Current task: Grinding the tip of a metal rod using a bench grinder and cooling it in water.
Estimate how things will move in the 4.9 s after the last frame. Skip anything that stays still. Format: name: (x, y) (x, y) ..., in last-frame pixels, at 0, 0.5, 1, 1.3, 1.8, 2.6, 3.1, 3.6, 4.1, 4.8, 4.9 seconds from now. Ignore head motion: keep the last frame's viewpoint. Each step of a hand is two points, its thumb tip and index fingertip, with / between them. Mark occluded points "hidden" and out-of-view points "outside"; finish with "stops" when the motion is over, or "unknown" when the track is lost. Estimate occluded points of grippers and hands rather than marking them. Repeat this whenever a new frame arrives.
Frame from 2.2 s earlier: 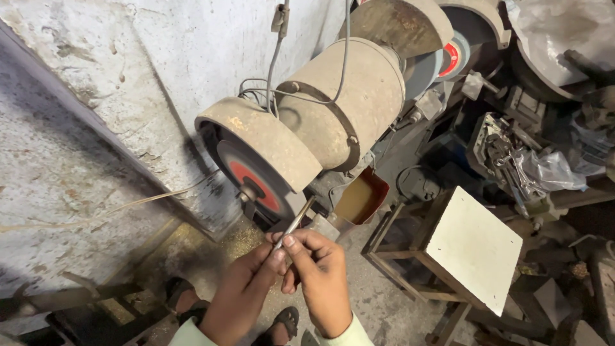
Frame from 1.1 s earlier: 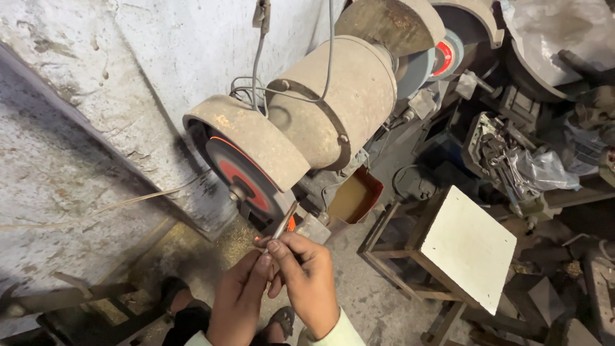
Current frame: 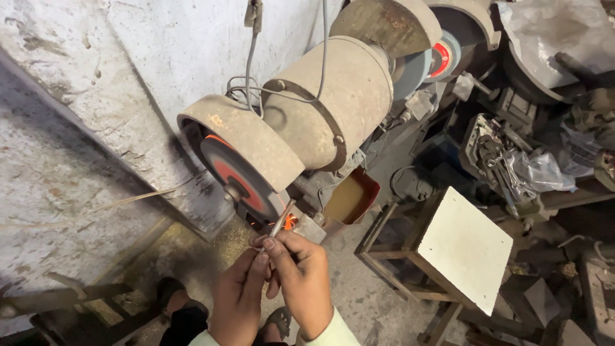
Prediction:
left hand: (263, 258)/(272, 269) (262, 262)/(274, 260) (264, 257)/(267, 244) (264, 256)/(273, 264) (264, 275)/(275, 275) (259, 252)/(268, 251) (260, 252)/(266, 250) (260, 255)/(263, 243) stops
right hand: (269, 241)/(256, 248) (267, 245)/(253, 252) (271, 241)/(260, 249) (271, 239)/(261, 248) (273, 255)/(265, 260) (270, 240)/(257, 242) (269, 242)/(256, 245) (269, 245)/(256, 246) (267, 248)/(254, 251) stops

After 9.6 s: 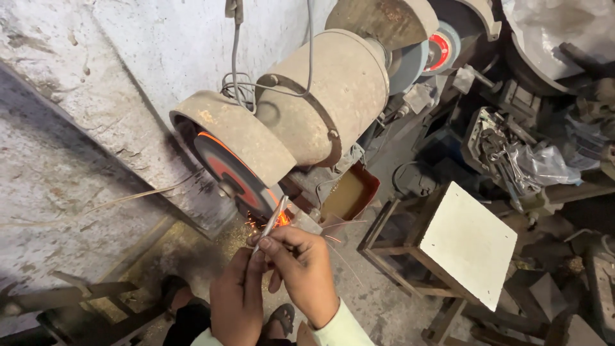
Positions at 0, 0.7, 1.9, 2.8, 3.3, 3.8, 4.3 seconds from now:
thin metal rod: (270, 224) (274, 223) (275, 215) (365, 192) (358, 230) (349, 273) (305, 280)
left hand: (257, 255)/(263, 251) (260, 252)/(263, 238) (261, 248)/(265, 249) (240, 310)/(230, 301) unknown
right hand: (266, 241)/(256, 243) (270, 239)/(259, 243) (271, 233)/(259, 236) (371, 193)/(373, 195) (361, 199)/(361, 199) (356, 273)/(350, 269) (296, 301)/(284, 294)

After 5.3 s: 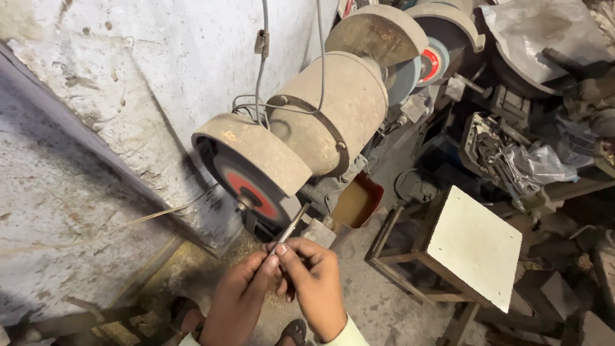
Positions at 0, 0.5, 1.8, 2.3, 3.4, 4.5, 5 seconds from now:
right hand: (281, 246)/(270, 251) (281, 249)/(268, 253) (278, 255)/(266, 259) (275, 256)/(266, 265) (280, 251)/(268, 259) (275, 254)/(271, 267) (280, 248)/(269, 258)

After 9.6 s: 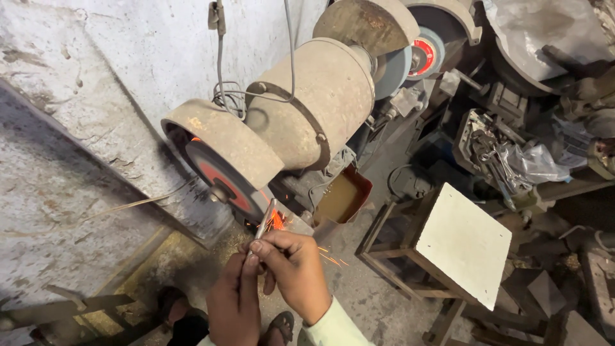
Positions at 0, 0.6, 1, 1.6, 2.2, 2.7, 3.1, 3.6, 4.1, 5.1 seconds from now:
thin metal rod: (262, 227) (267, 223) (261, 226) (264, 226) (269, 223) (278, 271) (309, 305) (357, 199) (346, 217) (314, 274)
left hand: (250, 258)/(255, 253) (253, 255)/(257, 249) (250, 258)/(258, 262) (251, 257)/(256, 252) (259, 256)/(266, 263) (271, 291)/(273, 283) (287, 324)/(294, 294) (245, 312)/(232, 298) (224, 330)/(212, 341) (285, 332)/(273, 317)
right hand: (255, 245)/(248, 254) (259, 240)/(249, 246) (255, 243)/(249, 252) (256, 242)/(249, 253) (264, 240)/(254, 246) (273, 289)/(259, 273) (283, 330)/(282, 307) (360, 199)/(365, 199) (352, 200)/(352, 201) (304, 309)/(293, 297)

